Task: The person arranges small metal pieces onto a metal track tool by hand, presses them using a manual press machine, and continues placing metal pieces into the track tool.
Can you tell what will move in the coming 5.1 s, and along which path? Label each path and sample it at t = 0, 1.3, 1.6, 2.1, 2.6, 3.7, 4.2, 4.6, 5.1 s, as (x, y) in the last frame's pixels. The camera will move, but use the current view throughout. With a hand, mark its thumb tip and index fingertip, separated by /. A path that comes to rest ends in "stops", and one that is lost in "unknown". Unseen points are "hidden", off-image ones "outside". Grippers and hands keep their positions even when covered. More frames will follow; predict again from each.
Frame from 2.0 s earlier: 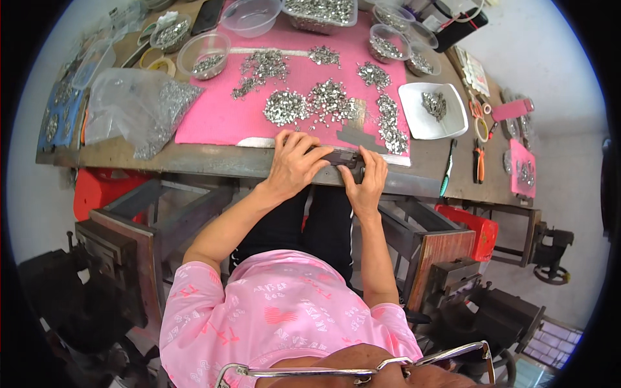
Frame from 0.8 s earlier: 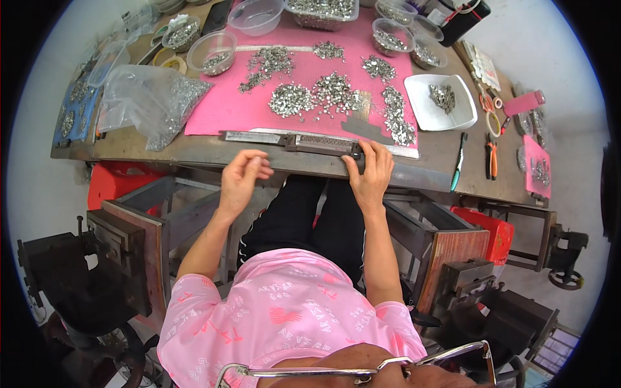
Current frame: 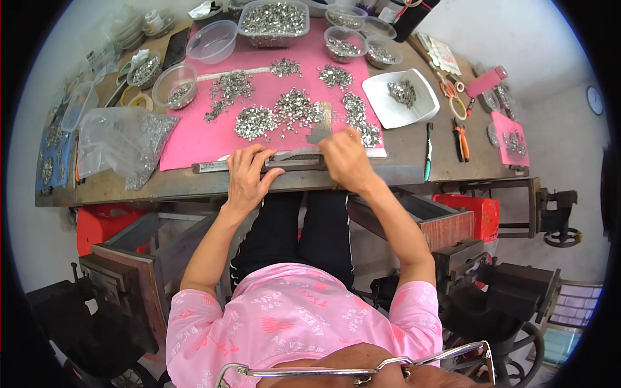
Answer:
left hand: (280, 171)/(271, 151) (283, 171)/(274, 153) (282, 173)/(272, 154) (282, 172)/(273, 155) (325, 115)/(326, 109) (315, 125)/(313, 122) (298, 141)/(298, 140) (298, 150)/(296, 147) (306, 159)/(305, 155)
right hand: (327, 153)/(322, 146) (324, 157)/(324, 154) (322, 157)/(324, 152) (349, 104)/(350, 99) (347, 107)/(350, 105) (344, 147)/(342, 144) (328, 154)/(329, 151) (320, 161)/(319, 157) (344, 148)/(344, 144)

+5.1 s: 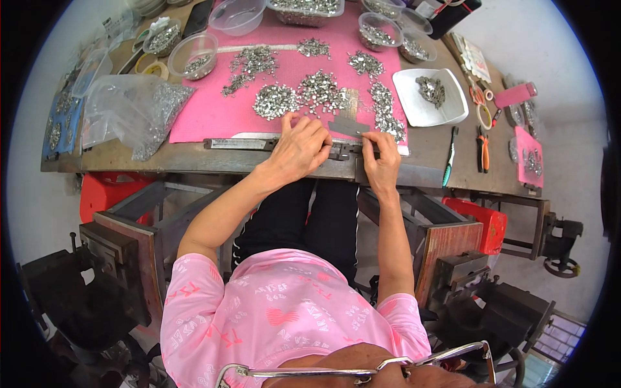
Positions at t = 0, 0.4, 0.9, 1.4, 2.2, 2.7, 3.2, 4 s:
right hand: (366, 140)/(367, 136) (365, 134)/(364, 130) (365, 136)/(367, 132) (372, 133)/(372, 130) (340, 144)/(343, 141) (332, 146)/(335, 144) (330, 147)/(335, 142) (293, 113)/(296, 112)

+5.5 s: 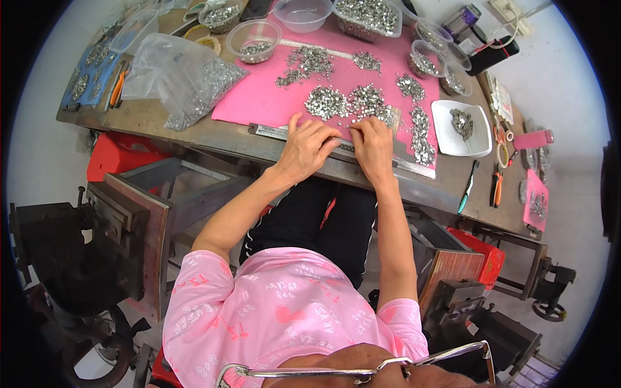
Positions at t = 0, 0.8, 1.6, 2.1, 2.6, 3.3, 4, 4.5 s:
left hand: (335, 144)/(336, 137) (317, 127)/(313, 100) (306, 118)/(303, 115) (306, 117)/(306, 114) (310, 119)/(308, 115) (306, 120)/(305, 118) (347, 151)/(347, 146) (348, 150)/(344, 141)
right hand: (355, 131)/(356, 127) (348, 151)/(349, 147) (359, 122)/(358, 118) (353, 115)/(355, 113) (353, 147)/(356, 145) (351, 114)/(352, 113) (358, 123)/(361, 122) (352, 115)/(353, 114)

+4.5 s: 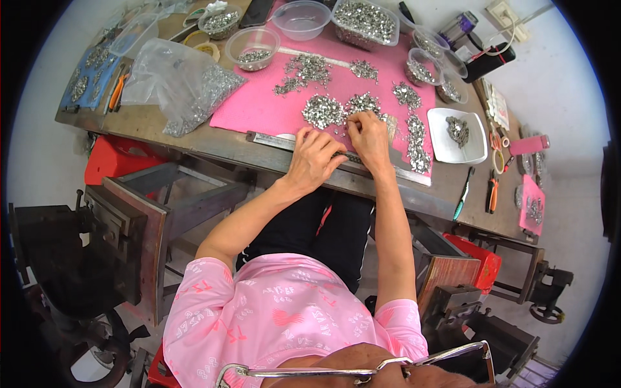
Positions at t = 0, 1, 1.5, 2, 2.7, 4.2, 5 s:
left hand: (344, 158)/(341, 149) (325, 147)/(324, 143) (312, 126)/(312, 122) (309, 126)/(308, 124) (309, 127)/(308, 125) (353, 163)/(351, 156) (352, 160)/(352, 155)
right hand: (348, 123)/(350, 122) (347, 122)/(350, 122) (359, 145)/(360, 143) (354, 162)/(355, 158) (344, 121)/(347, 119) (347, 124)/(345, 120) (368, 145)/(369, 142)

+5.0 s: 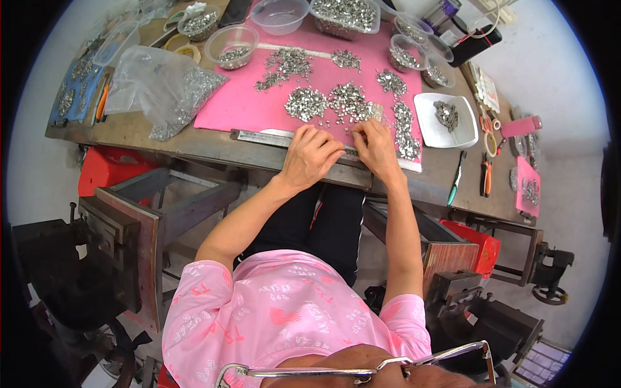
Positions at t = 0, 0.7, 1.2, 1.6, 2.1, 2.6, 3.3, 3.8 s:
left hand: (338, 151)/(338, 146) (336, 149)/(336, 144) (337, 153)/(337, 148) (335, 153)/(336, 145) (304, 154)/(297, 135) (305, 166)/(294, 154) (322, 149)/(328, 132) (326, 123)/(322, 118)
right hand: (354, 135)/(355, 131) (352, 138)/(355, 135) (349, 156)/(351, 152) (359, 153)/(359, 149) (358, 167)/(370, 154) (356, 174)/(368, 165) (346, 135)/(349, 125) (344, 128)/(348, 126)

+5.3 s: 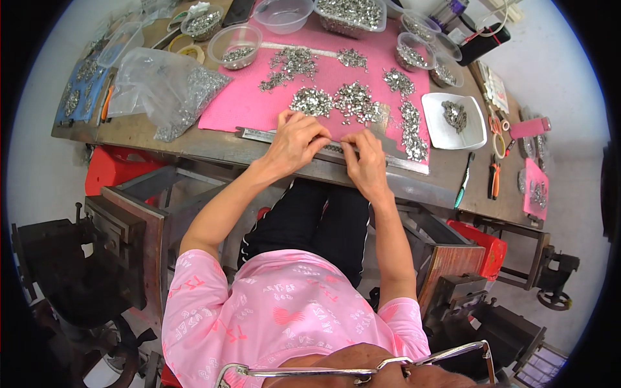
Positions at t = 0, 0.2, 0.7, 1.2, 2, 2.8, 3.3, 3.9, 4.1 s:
left hand: (325, 141)/(323, 138) (322, 147)/(321, 142) (324, 144)/(323, 135) (321, 137)/(321, 128) (343, 124)/(342, 119) (336, 142)/(340, 140) (335, 138)/(337, 136) (336, 136)/(335, 132) (337, 135)/(336, 131)
right hand: (344, 145)/(347, 141) (334, 149)/(337, 145) (343, 137)/(345, 133) (348, 128)/(350, 126) (354, 133)/(357, 131) (352, 127)/(355, 124) (342, 148)/(345, 145) (365, 125)/(369, 125) (359, 135)/(363, 135)

